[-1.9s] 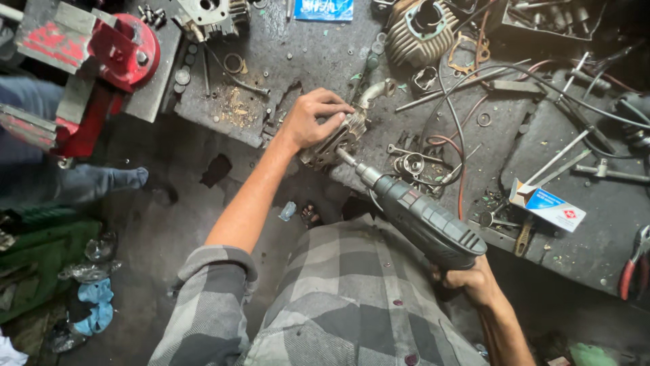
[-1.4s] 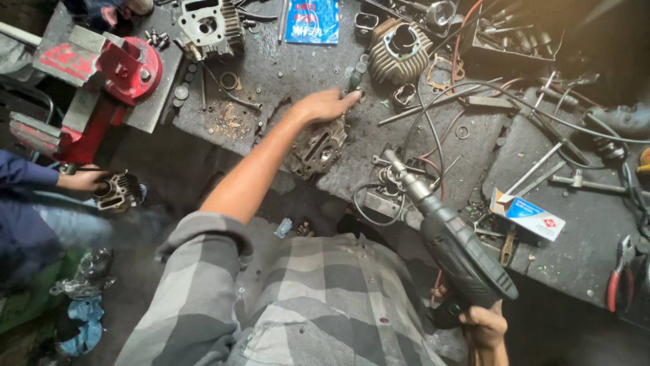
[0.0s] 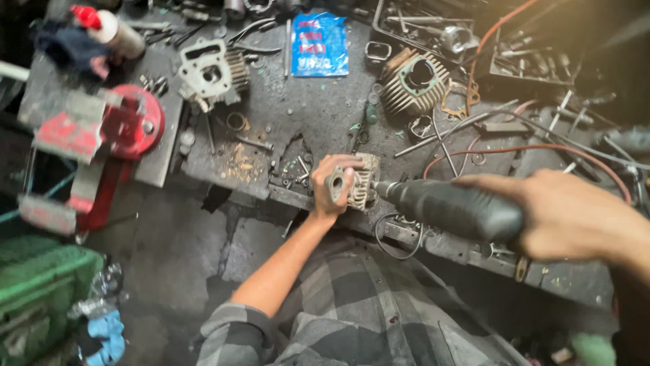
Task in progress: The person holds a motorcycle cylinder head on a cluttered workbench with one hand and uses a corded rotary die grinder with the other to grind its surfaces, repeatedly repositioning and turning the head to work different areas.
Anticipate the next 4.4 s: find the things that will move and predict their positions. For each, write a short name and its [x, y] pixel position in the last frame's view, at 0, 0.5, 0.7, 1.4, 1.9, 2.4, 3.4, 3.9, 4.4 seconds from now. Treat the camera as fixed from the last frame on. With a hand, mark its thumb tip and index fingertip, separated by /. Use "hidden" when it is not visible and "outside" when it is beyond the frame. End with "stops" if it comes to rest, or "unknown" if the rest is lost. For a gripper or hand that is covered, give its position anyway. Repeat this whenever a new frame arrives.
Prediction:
silver cylinder head with intake pipe: [355, 183] [356, 182] [355, 182] [355, 184] [353, 186] [349, 184] [334, 161] [318, 152] [320, 154]
gray corded drill-style grinder: [452, 208] [403, 261] [395, 265] [515, 307] [473, 249] [389, 187] [516, 272] [421, 255] [407, 266]
left hand: [351, 168]/[358, 165] [353, 173]/[360, 168] [352, 171]/[359, 167] [309, 156]/[309, 139] [288, 125]/[311, 130] [298, 134]/[314, 138] [325, 125]/[299, 118] [319, 116]/[303, 113] [318, 122]/[302, 117]
right hand: [524, 246]/[475, 180] [458, 327]/[430, 234] [444, 336]/[427, 239] outside/[543, 295] [526, 326]/[494, 235] [452, 184]/[397, 159] [529, 345]/[551, 347] [444, 306]/[449, 254] [419, 303]/[437, 263]

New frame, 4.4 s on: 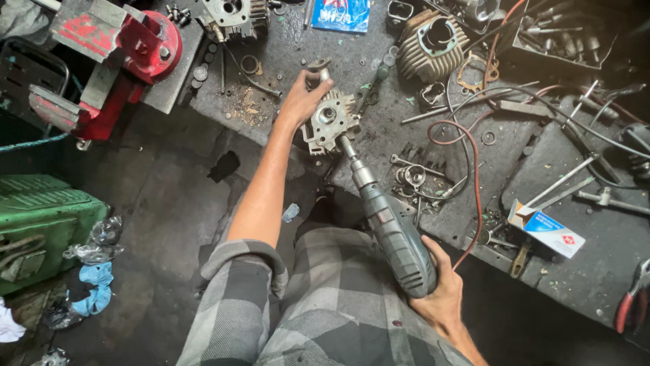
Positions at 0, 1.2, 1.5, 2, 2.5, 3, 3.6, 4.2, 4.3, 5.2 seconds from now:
gray corded drill-style grinder: [396, 236] [405, 228] [413, 216] [429, 196] [424, 199] [413, 214] [404, 225] [398, 229] [396, 229] [413, 207]
left hand: [331, 83]/[317, 80] [328, 81]/[314, 80] [325, 79]/[311, 83] [326, 77]/[312, 82] [324, 76]/[308, 80] [323, 76]/[304, 74] [320, 79]/[304, 83] stops
right hand: [403, 276]/[428, 235] [427, 282]/[429, 225] [440, 270]/[435, 205] [473, 251]/[453, 191] [461, 261]/[442, 228] [427, 274]/[415, 244] [406, 274]/[423, 241] [397, 274]/[417, 243] [396, 274]/[414, 242] [432, 267]/[433, 234]

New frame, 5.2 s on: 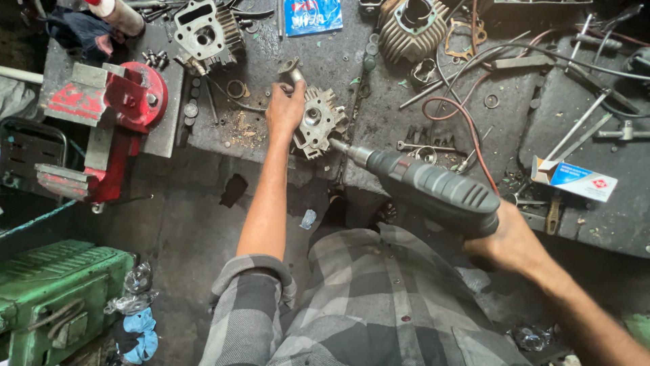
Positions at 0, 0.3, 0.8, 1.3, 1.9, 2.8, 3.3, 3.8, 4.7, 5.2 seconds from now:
silver cylinder head with intake pipe: [316, 120] [315, 117] [309, 118] [304, 124] [304, 128] [304, 123] [308, 115] [315, 112] [320, 113] [318, 122]
gray corded drill-style grinder: [432, 190] [440, 179] [432, 189] [418, 208] [404, 227] [414, 213] [426, 193] [409, 192] [381, 115] [496, 200]
left hand: [302, 83]/[288, 89] [301, 79]/[287, 87] [299, 80]/[284, 87] [293, 86]/[279, 92] [293, 87]/[277, 89] [294, 82]/[261, 81] [296, 79]/[280, 83] [303, 76]/[275, 72] [307, 75]/[290, 81] [306, 88]/[288, 94]
right hand: [467, 245]/[459, 211] [478, 235]/[459, 215] [453, 240]/[438, 221] [425, 253]/[450, 216] [412, 270]/[434, 227] [440, 271]/[432, 227] [456, 252]/[429, 228] [431, 238]/[435, 189] [462, 126]/[425, 86] [537, 256]/[530, 216]

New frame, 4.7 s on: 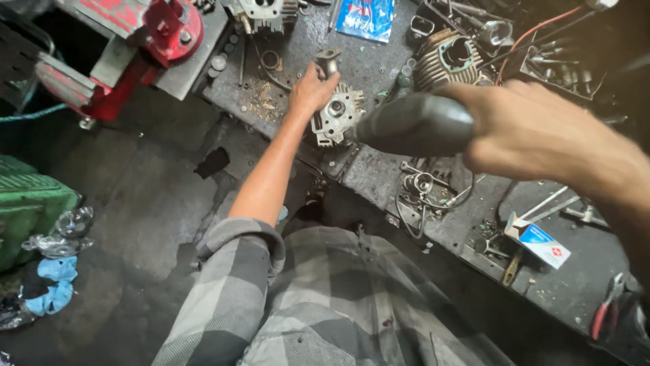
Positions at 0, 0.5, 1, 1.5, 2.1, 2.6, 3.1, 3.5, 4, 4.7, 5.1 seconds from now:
silver cylinder head with intake pipe: [336, 113] [331, 121] [335, 122] [340, 125] [332, 123] [327, 130] [330, 133] [332, 129] [332, 126] stops
gray corded drill-style grinder: [411, 126] [471, 241] [403, 218] [413, 149] [466, 211] [410, 217] [447, 161] [422, 106] [438, 208] [402, 184] [399, 131]
left hand: [338, 74]/[318, 73] [332, 86]/[312, 85] [329, 86]/[309, 87] [332, 86]/[312, 88] [331, 87]/[308, 85] [338, 92]/[320, 90] [337, 91]/[319, 89] [341, 88]/[322, 87] [337, 87]/[317, 87] [332, 83]/[311, 85] [331, 82]/[310, 84]
right hand: [482, 156]/[457, 114] [493, 299]/[495, 263] [430, 270]/[433, 212] [479, 169]/[432, 121] [505, 267]/[501, 228] [425, 269]/[426, 243] [493, 204]/[473, 165] [498, 129]/[454, 94] [470, 259]/[465, 198] [461, 226]/[433, 157] [467, 144]/[423, 109]

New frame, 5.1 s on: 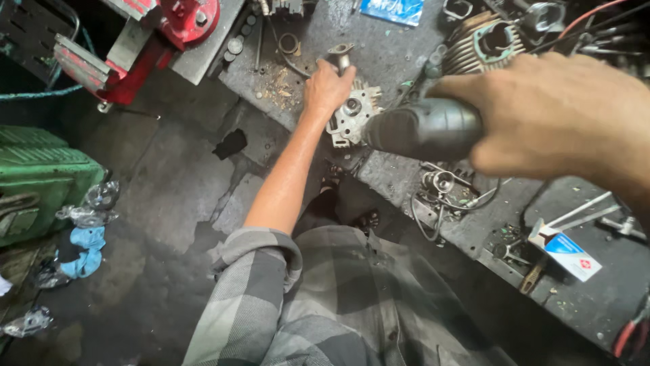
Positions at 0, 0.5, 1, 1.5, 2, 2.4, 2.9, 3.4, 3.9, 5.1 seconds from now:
silver cylinder head with intake pipe: [352, 112] [349, 109] [342, 111] [328, 111] [344, 115] [344, 110] [348, 108] [352, 109] [354, 111] [351, 103]
gray corded drill-style grinder: [421, 130] [439, 210] [388, 224] [383, 224] [383, 225] [383, 223] [385, 219] [427, 208] [462, 164] [455, 222]
left hand: [352, 68]/[330, 69] [347, 68]/[324, 68] [343, 67]/[322, 70] [333, 64]/[318, 71] [357, 72]/[338, 68] [360, 67]/[338, 62] [364, 65]/[345, 61] [367, 68]/[350, 62] [367, 65]/[349, 61] [355, 61]/[334, 60]
right hand: [497, 151]/[450, 107] [451, 258]/[464, 204] [397, 258]/[419, 226] [380, 246]/[401, 225] [381, 251]/[402, 225] [383, 248]/[404, 224] [388, 254]/[406, 223] [431, 266]/[434, 233] [511, 217]/[487, 155] [472, 284]/[477, 244]

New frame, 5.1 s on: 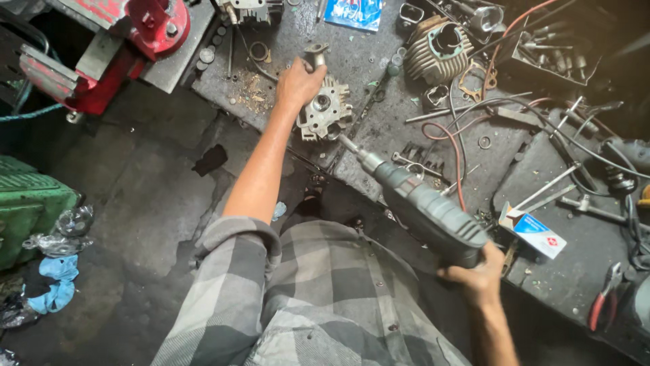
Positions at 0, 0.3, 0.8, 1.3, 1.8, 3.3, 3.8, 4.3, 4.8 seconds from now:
gray corded drill-style grinder: [430, 211] [385, 207] [368, 157] [463, 191] [415, 211] [435, 141] [424, 171] [357, 210] [351, 207]
left hand: [324, 67]/[305, 68] [321, 69]/[303, 71] [323, 72]/[304, 73] [320, 68]/[303, 70] [310, 67]/[294, 72] [329, 68]/[308, 67] [325, 69]/[306, 67] [322, 64]/[301, 63] [318, 58]/[297, 61]
right hand: [451, 269]/[452, 231] [407, 257]/[410, 201] [431, 170]/[381, 124] [508, 246]/[498, 175] [429, 267]/[422, 236] [485, 180]/[464, 144] [454, 223]/[440, 190] [355, 249]/[364, 218] [350, 245]/[368, 205]

